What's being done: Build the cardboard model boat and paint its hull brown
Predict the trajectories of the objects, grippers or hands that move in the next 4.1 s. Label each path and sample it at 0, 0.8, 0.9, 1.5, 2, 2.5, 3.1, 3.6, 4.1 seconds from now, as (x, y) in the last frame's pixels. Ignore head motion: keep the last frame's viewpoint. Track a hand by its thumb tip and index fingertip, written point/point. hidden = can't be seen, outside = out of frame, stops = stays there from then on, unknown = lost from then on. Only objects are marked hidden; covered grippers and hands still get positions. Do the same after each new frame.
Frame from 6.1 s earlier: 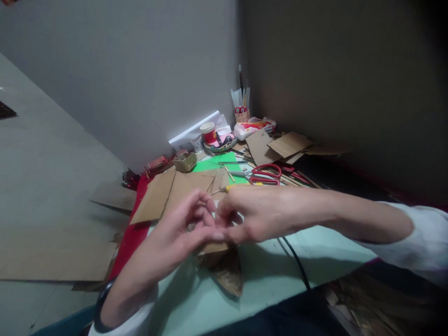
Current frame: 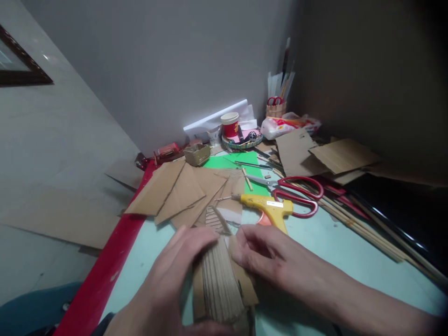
cardboard model boat: (223, 283) (215, 272) (216, 271) (218, 271) (212, 266) (215, 274) (220, 270) (220, 262) (222, 264)
left hand: (220, 315)/(220, 235) (218, 299)/(207, 227) (218, 297)/(206, 226) (223, 291)/(206, 227) (211, 277)/(195, 219) (191, 261)/(198, 209) (228, 275)/(210, 215) (228, 274)/(210, 217) (230, 278)/(210, 220)
right hand: (230, 257)/(246, 264) (227, 258)/(254, 281) (227, 256)/(253, 286) (226, 251)/(251, 285) (237, 229)/(258, 265) (227, 245)/(248, 271) (227, 249)/(251, 272) (230, 258)/(254, 278) (234, 260)/(256, 285)

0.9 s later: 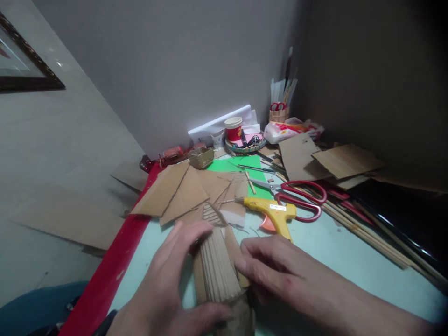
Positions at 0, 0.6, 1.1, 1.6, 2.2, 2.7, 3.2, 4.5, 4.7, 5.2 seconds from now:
cardboard model boat: (221, 271) (222, 271) (217, 264) (221, 271) (224, 270) (223, 263) (225, 266) (228, 271) (231, 271) (233, 271)
left hand: (222, 297)/(212, 227) (227, 290)/(211, 228) (216, 276)/(200, 220) (199, 258)/(203, 211) (232, 275)/(215, 216) (232, 274)/(215, 218) (234, 278)/(215, 221) (240, 308)/(217, 221) (239, 297)/(218, 222) (239, 289)/(219, 222)
right hand: (231, 257)/(257, 286) (230, 252)/(254, 286) (242, 230)/(262, 265) (231, 245)/(252, 272) (231, 250)/(254, 273) (234, 259)/(257, 279) (238, 261)/(259, 286) (234, 236)/(253, 260) (234, 237)/(254, 261) (238, 239)/(257, 262)

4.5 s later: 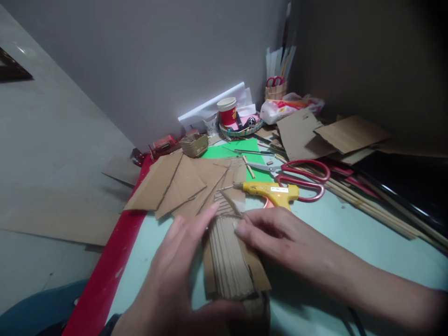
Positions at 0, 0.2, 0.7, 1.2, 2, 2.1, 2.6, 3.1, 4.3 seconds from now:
cardboard model boat: (231, 261) (234, 262) (236, 261) (238, 260) (240, 259) (241, 259) (196, 217) (178, 185) (173, 181)
left hand: (246, 300)/(215, 210) (246, 288)/(216, 210) (245, 281)/(218, 210) (245, 284)/(219, 212) (249, 278)/(225, 208) (247, 275)/(220, 205) (203, 214)/(180, 172) (181, 180)/(169, 144) unknown
right hand: (235, 223)/(258, 247) (236, 224)/(259, 248) (240, 226)/(263, 249) (242, 225)/(265, 244) (243, 222)/(263, 242) (243, 216)/(264, 241) (260, 192)/(272, 212) (253, 197)/(265, 217) (243, 207)/(255, 226)

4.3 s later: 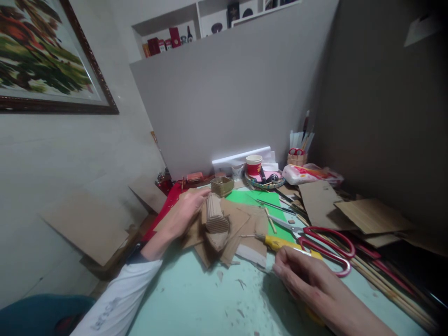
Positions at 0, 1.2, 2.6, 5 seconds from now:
cardboard model boat: (216, 219) (223, 221) (272, 263) (279, 266)
right hand: (273, 259)/(282, 282) (278, 261)/(287, 282) (302, 240)/(311, 262) (281, 287)/(287, 308)

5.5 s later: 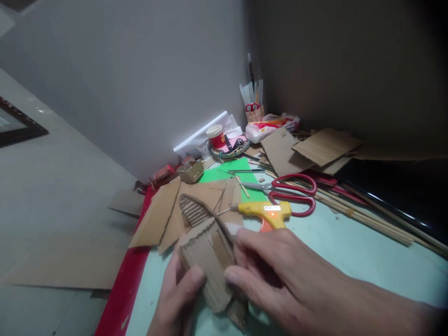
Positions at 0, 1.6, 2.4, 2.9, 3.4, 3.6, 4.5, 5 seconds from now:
cardboard model boat: (210, 261) (216, 263) (223, 272) (214, 268) (211, 267) (209, 270) (198, 267) (204, 272)
left hand: (201, 260)/(195, 226) (212, 258)/(200, 229) (223, 272)/(208, 232) (203, 257)/(200, 228) (199, 254)/(195, 226) (188, 247)/(199, 227) (181, 238)/(193, 228) (189, 241)/(201, 227)

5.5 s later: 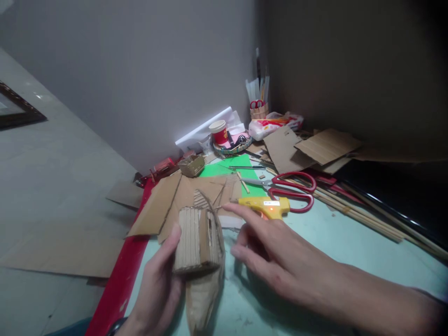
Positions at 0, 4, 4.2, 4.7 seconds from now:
cardboard model boat: (199, 250) (222, 243) (208, 239) (220, 246)
left hand: (183, 225)/(194, 216) (222, 270)/(225, 245) (215, 252)/(209, 220) (199, 265)/(197, 226)
right hand: (235, 247)/(220, 211) (255, 251)/(238, 261) (251, 228)/(237, 227) (241, 234)/(244, 255)

